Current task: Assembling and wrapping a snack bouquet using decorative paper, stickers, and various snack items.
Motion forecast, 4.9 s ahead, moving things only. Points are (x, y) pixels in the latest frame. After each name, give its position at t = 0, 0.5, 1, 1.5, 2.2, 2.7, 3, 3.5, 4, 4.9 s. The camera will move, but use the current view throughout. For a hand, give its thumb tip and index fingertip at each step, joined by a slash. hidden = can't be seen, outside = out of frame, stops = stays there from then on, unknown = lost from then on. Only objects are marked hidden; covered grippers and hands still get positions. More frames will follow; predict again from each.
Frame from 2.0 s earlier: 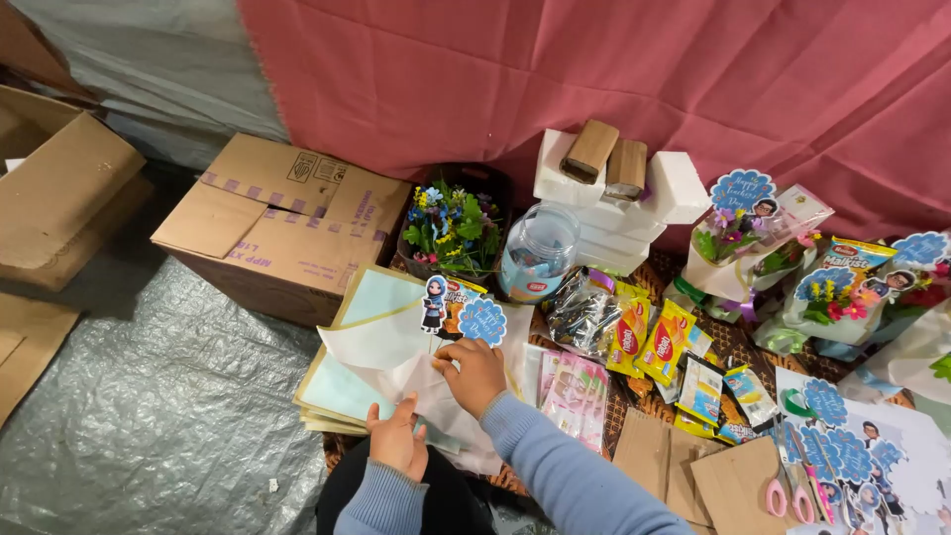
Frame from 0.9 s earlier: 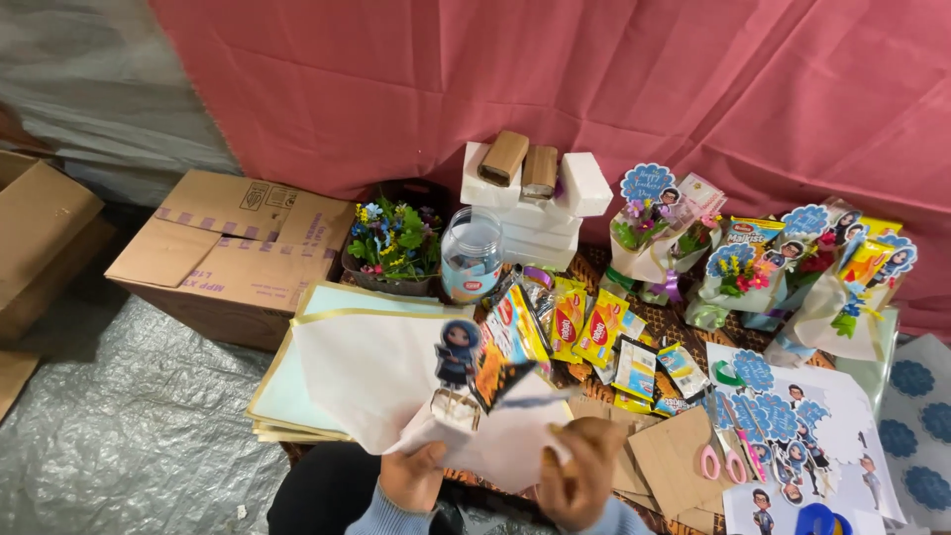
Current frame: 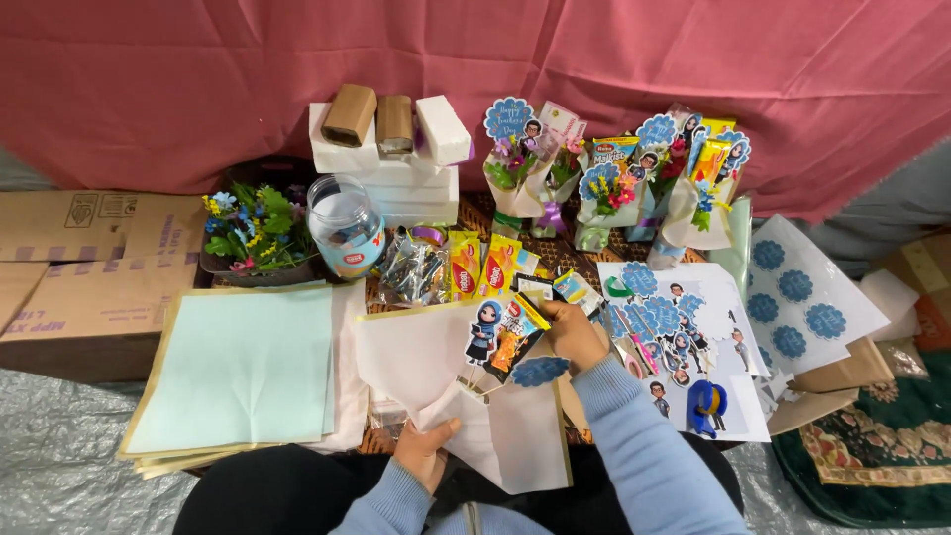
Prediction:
snack bouquet in pale pink wrapping paper: (473, 386) (441, 386) (292, 368) (478, 375) (484, 392) stops
left hand: (451, 461)/(447, 439) (426, 425)/(421, 414) (306, 427)/(291, 371) (472, 406)/(471, 400) (482, 431)/(471, 441) (475, 436)/(466, 444) (473, 439)/(464, 450) (470, 440)/(466, 450) (429, 458)/(382, 439) (450, 434)/(435, 412)
right hand: (563, 306)/(553, 297) (572, 391)/(568, 372) (507, 416)/(504, 386) (506, 438)/(489, 434) (522, 428)/(522, 398) (490, 410)/(488, 396) (492, 411)/(486, 396) (480, 417)/(487, 396) stops

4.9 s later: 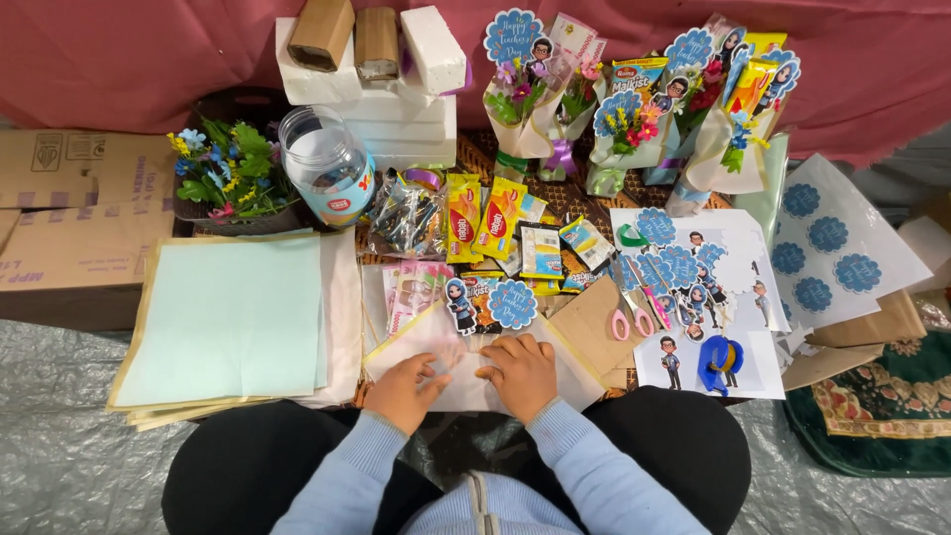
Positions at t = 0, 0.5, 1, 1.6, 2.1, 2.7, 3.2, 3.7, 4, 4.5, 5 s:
left hand: (445, 382)/(431, 359) (448, 399)/(447, 386) (482, 429)/(460, 384) (473, 417)/(453, 372) (461, 428)/(445, 388) (455, 434)/(446, 423) (450, 394)/(457, 398) (459, 407)/(461, 398) (445, 385)/(425, 387) (435, 372)/(427, 370) (437, 374)/(436, 373)
right hand: (477, 371)/(484, 349) (476, 369)/(484, 348) (477, 367)/(484, 347) (482, 373)/(463, 367) (478, 377)/(462, 372) (480, 377)/(464, 374) stops

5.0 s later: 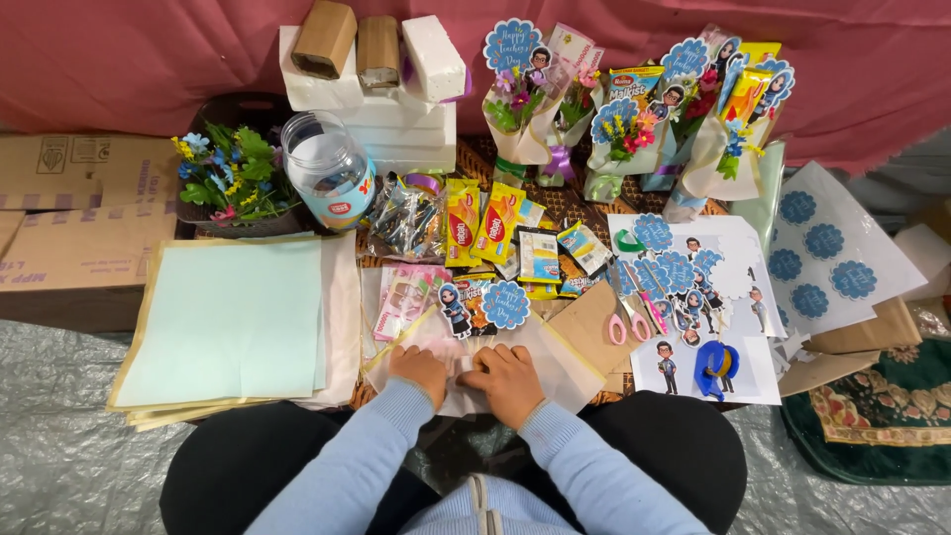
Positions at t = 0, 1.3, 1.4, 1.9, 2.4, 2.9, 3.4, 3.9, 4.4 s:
left hand: (433, 380)/(433, 379) (452, 391)/(443, 395) (456, 407)/(449, 399) (454, 397)/(443, 395) (444, 390)/(438, 372) (445, 408)/(434, 386) (428, 419)/(423, 431) (462, 411)/(452, 398) (457, 401)/(453, 396)
right hand: (468, 373)/(466, 381) (470, 372)/(462, 381) (471, 372)/(464, 380) (471, 372)/(463, 381) (475, 370)/(455, 363) (471, 374)/(459, 355) (475, 381)/(461, 375) (473, 379)/(462, 373) (476, 376)/(469, 370)

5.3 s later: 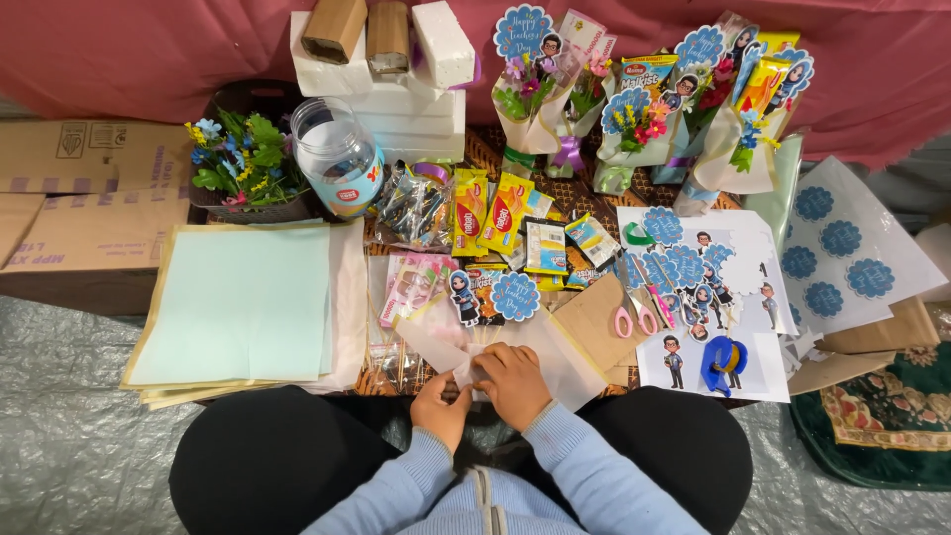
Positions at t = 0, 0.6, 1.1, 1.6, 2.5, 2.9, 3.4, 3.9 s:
left hand: (468, 393)/(459, 375) (469, 402)/(474, 374) (442, 385)/(438, 359) (429, 323)/(420, 323) (462, 391)/(453, 384) (462, 383)/(450, 377) (470, 389)/(462, 378) (474, 378)/(465, 375)

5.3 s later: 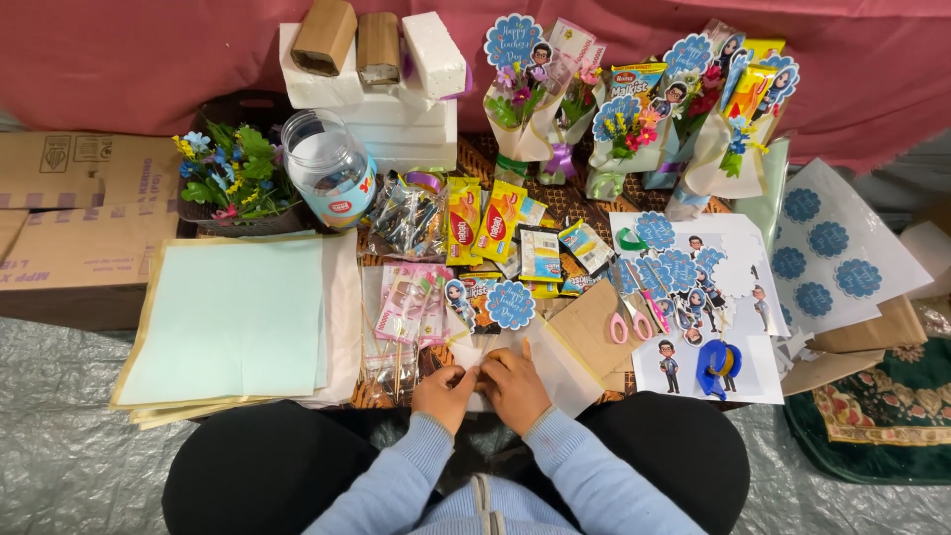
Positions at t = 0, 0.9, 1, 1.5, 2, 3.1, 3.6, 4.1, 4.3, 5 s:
left hand: (474, 374)/(468, 381) (469, 378)/(463, 382) (466, 377)/(461, 385) (454, 351)/(441, 354) (462, 376)/(450, 375) (471, 398)/(455, 388) (447, 375)/(441, 390) (472, 367)/(447, 358) (473, 367)/(445, 357) (459, 370)/(448, 375)
right hand: (475, 381)/(484, 374) (476, 384)/(480, 375) (476, 384)/(480, 374) (479, 381)/(475, 374) (476, 384)/(475, 372) (481, 387)/(487, 353) stops

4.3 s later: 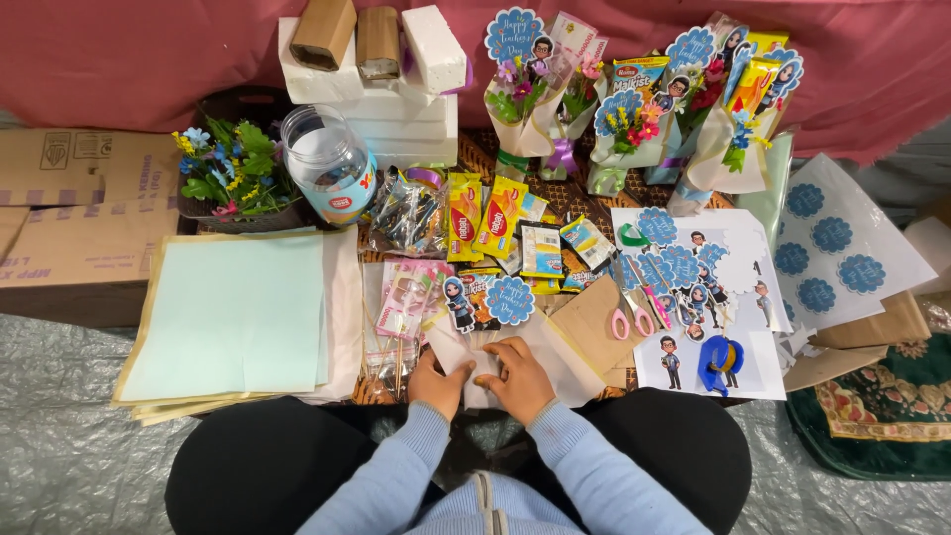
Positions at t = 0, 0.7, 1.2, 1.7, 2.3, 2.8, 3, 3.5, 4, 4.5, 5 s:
left hand: (473, 365)/(445, 355) (460, 368)/(448, 373) (465, 351)/(444, 352) (471, 371)/(463, 374) (469, 368)/(466, 379) (472, 371)/(466, 386) (473, 373)/(457, 378) (423, 343)/(415, 326) (460, 388)/(442, 379) (473, 365)/(468, 370) (468, 364)/(468, 369)
right hand: (478, 381)/(487, 352) (476, 376)/(485, 352) (479, 374)/(485, 351) (479, 375)/(484, 352) (479, 378)/(489, 353) (483, 378)/(482, 363) (485, 379)/(483, 364) (481, 377)/(488, 372) (483, 374)/(485, 368) (490, 363)/(483, 366) (478, 374)/(487, 357)

